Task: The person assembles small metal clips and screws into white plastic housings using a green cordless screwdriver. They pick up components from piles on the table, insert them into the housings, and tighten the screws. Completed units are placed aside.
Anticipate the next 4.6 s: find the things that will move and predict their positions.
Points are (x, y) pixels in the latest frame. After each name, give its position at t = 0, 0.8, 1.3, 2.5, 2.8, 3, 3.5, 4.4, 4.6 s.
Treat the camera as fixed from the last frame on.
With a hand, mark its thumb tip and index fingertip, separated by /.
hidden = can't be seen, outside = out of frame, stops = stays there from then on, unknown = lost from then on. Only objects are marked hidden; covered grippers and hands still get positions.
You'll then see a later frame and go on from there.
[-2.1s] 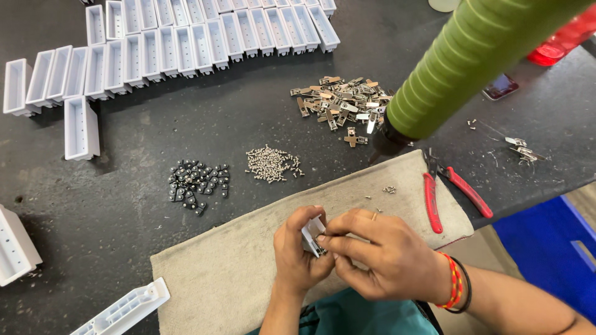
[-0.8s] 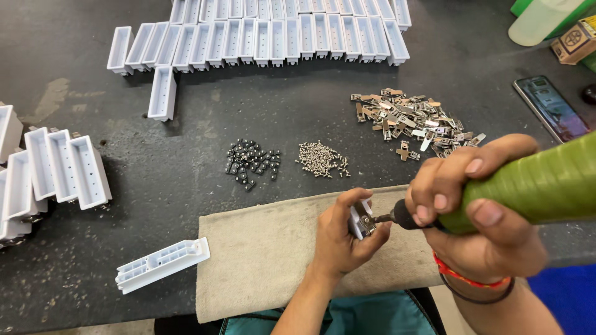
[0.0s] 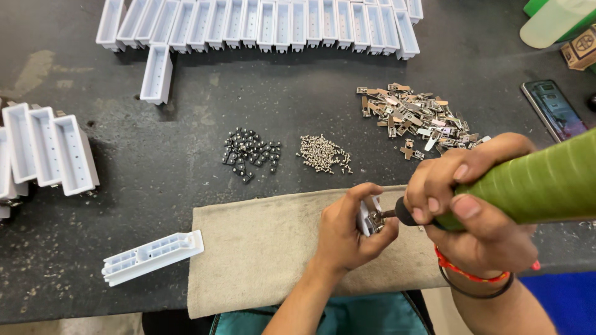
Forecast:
green electric screwdriver: (521, 189) (514, 171) (523, 138) (595, 61) outside outside outside (591, 180) (584, 190)
white plastic housing: (370, 217) (373, 214) (347, 210) (332, 233) (329, 228) (332, 228) (338, 219) (368, 231) (366, 229)
metal clip: (373, 218) (378, 212) (350, 211) (336, 234) (333, 228) (335, 228) (343, 220) (374, 231) (372, 228)
small silver screw: (376, 217) (360, 213) (350, 211) (337, 235) (334, 229) (337, 230) (344, 221) hidden hidden
left hand: (396, 220)/(378, 189) (399, 217)/(382, 189) (384, 217)/(360, 180) (356, 231)/(336, 206) (352, 226)/(333, 201) (356, 226)/(336, 203) (362, 217)/(344, 193) (394, 229)/(376, 204) (390, 229)/(373, 201)
right hand: (468, 203)/(472, 171) (447, 193)/(448, 168) (547, 177)/(495, 125) outside outside outside outside/(557, 120) outside/(587, 135) outside/(588, 150)

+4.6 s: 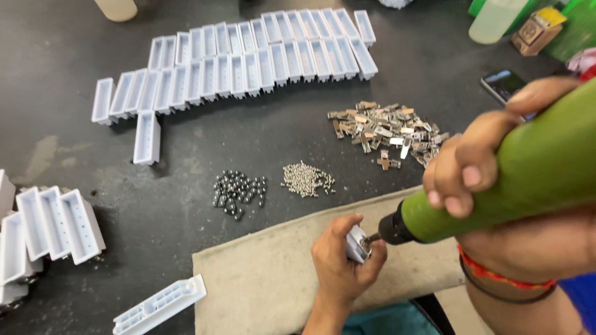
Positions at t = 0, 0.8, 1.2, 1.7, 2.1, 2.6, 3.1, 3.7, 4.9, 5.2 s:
green electric screwdriver: (521, 172) (500, 156) (486, 111) (519, 96) stops
white plastic housing: (358, 244) (357, 242) (349, 240) (349, 242) (366, 252) (363, 260) (337, 268) (344, 260) (341, 254) (351, 251)
metal clip: (363, 242) (357, 243) (348, 244) (345, 246) (365, 256) (391, 222) (396, 221) (416, 228) (378, 226) (378, 226)
small silver screw: hidden hidden hidden (356, 240) hidden hidden hidden hidden (399, 210) (396, 211)
left hand: (381, 239)/(358, 215) (377, 237)/(359, 215) (374, 234)/(352, 214) (380, 236)/(352, 216) (396, 252)/(362, 223) (392, 254)/(362, 228) (369, 266)/(335, 239) (367, 257)/(339, 245) (367, 245)/(335, 232) (374, 248)/(343, 230)
right hand: outside/(512, 138) outside/(468, 148) (594, 127)/(445, 117) (496, 215)/(485, 174) (369, 267)/(374, 242) (396, 231)/(398, 219) (402, 227)/(404, 221) (417, 229)/(425, 223) (408, 216)/(406, 207) (406, 218)/(402, 208)

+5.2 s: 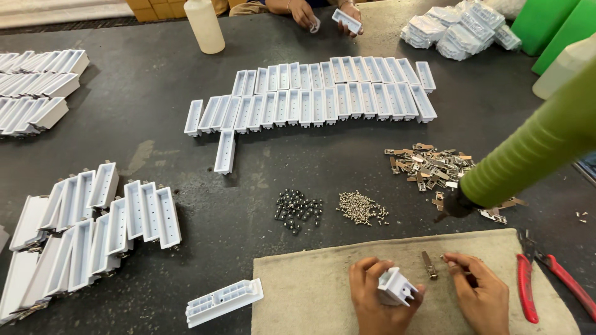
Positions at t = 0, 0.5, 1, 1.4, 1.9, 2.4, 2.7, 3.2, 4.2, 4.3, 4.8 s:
green electric screwdriver: (535, 149) (535, 149) (535, 149) (535, 149) (535, 149) (535, 149) (535, 149) (535, 149) (535, 149) (535, 149) (551, 220)
white plastic housing: (396, 288) (376, 300) (372, 313) (364, 307) (376, 304) (375, 302) (373, 301) (383, 280) (402, 288) (403, 285) (397, 266)
metal clip: (429, 265) (429, 265) (419, 268) (430, 283) (420, 274) (446, 267) (426, 281) (425, 288) (427, 280) stops
left hand: (421, 289)/(390, 265) (407, 298)/(376, 271) (396, 310)/(369, 283) (393, 311)/(359, 280) (405, 305)/(374, 274) (406, 303)/(372, 272) (403, 300)/(366, 268) (415, 283)/(382, 246) (435, 298)/(407, 262) (435, 293)/(406, 260) (429, 270)/(396, 244)
right hand: (454, 265)/(450, 253) (449, 273)/(444, 265) (414, 285)/(418, 273) (422, 288)/(422, 275) (453, 282)/(454, 267) (451, 278)/(454, 267) (453, 292)/(452, 280) (430, 302)/(434, 292) (471, 260)/(462, 248) (579, 224)/(547, 210) (511, 243)/(505, 219)

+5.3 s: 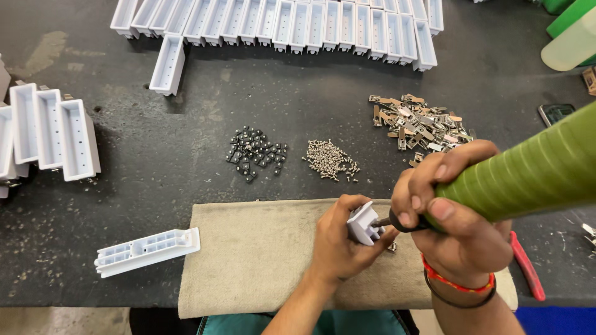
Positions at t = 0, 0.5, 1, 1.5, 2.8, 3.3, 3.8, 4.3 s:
green electric screwdriver: (526, 172) (524, 150) (548, 212) outside stops
white plastic housing: (364, 224) (364, 223) (345, 280) (350, 217) (354, 233) (353, 234) (346, 244) (347, 242)
metal clip: (392, 247) (392, 247) (392, 247) (392, 247) (366, 240) (362, 240) (354, 246) (353, 246)
left hand: (398, 231)/(367, 201) (397, 233)/(366, 205) (426, 328)/(399, 303) (385, 227)/(359, 193) (371, 243)/(363, 208) (363, 251)/(356, 209) (377, 257)/(359, 219) (382, 254)/(359, 216)
right hand: (446, 207)/(450, 181) (433, 202)/(433, 175) (585, 215)/(522, 194) (415, 241)/(415, 232) (361, 254)/(371, 240) (358, 253)/(366, 242) (369, 262)/(369, 248) (350, 179)/(352, 175)

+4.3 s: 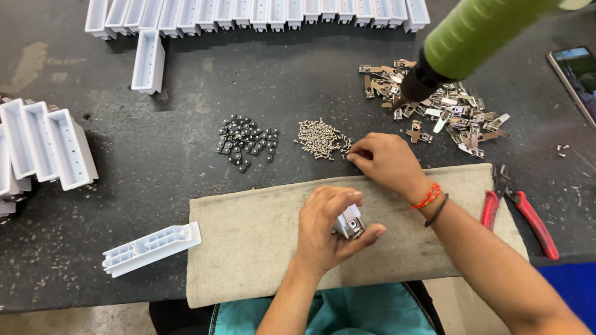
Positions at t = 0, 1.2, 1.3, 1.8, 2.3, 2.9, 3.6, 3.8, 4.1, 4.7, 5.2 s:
green electric screwdriver: (480, 33) (480, 33) (480, 33) (480, 33) (480, 33) (480, 33) outside outside (579, 193) (538, 221) (550, 243)
white plastic housing: (347, 221) (345, 220) (347, 220) (349, 219) (353, 218) (357, 213) (342, 215) (340, 215) (346, 213) (357, 213) (366, 219)
metal clip: (353, 224) (354, 227) (355, 226) (358, 224) (361, 222) (363, 218) (352, 221) (350, 221) (355, 219) (363, 217) (373, 223)
small silver screw: (346, 155) (388, 220) (389, 227) (377, 224) (365, 221) (364, 216) (348, 218) (346, 218) (354, 215) (367, 215) (381, 220)
left hand: (386, 229)/(357, 194) (379, 229)/(350, 195) (381, 226)/(353, 195) (381, 221)/(360, 187) (386, 220)/(363, 185) (391, 218)/(363, 185) (375, 218)/(347, 187) (374, 216)/(347, 186) (376, 214)/(353, 185) (389, 216)/(365, 184) (404, 222)/(378, 188)
right hand: (350, 157)/(352, 152) (395, 231)/(400, 222) (395, 234)/(402, 227) (366, 235)/(365, 226) (376, 222)/(376, 215) (585, 200)/outside outside (487, 135)/(510, 94) (587, 220)/(533, 188) (556, 235)/(512, 204) (587, 262)/(557, 223)

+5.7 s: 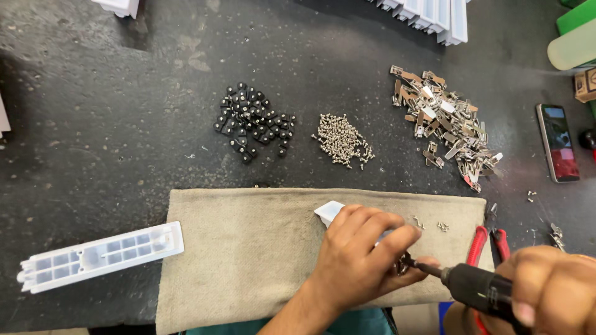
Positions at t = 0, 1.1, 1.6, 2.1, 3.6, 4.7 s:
green electric screwdriver: (512, 300) (587, 233) outside outside outside outside
white plastic housing: (377, 242) (383, 269) (325, 265) (341, 268) (349, 220) (354, 204)
metal clip: (402, 262) (390, 267) (352, 269) (324, 270) hidden hidden
metal clip: (434, 158) (434, 158) (434, 158) (434, 158) (420, 155) (382, 223)
left hand: (435, 270)/(414, 232) (435, 306)/(400, 233) (312, 260)/(314, 220) (303, 283)/(348, 235) (381, 235)/(354, 188) (374, 213)/(353, 180)
right hand: outside (564, 242)/outside (531, 285)/(538, 246) (364, 239)/(347, 222) (420, 160)/(424, 150) outside

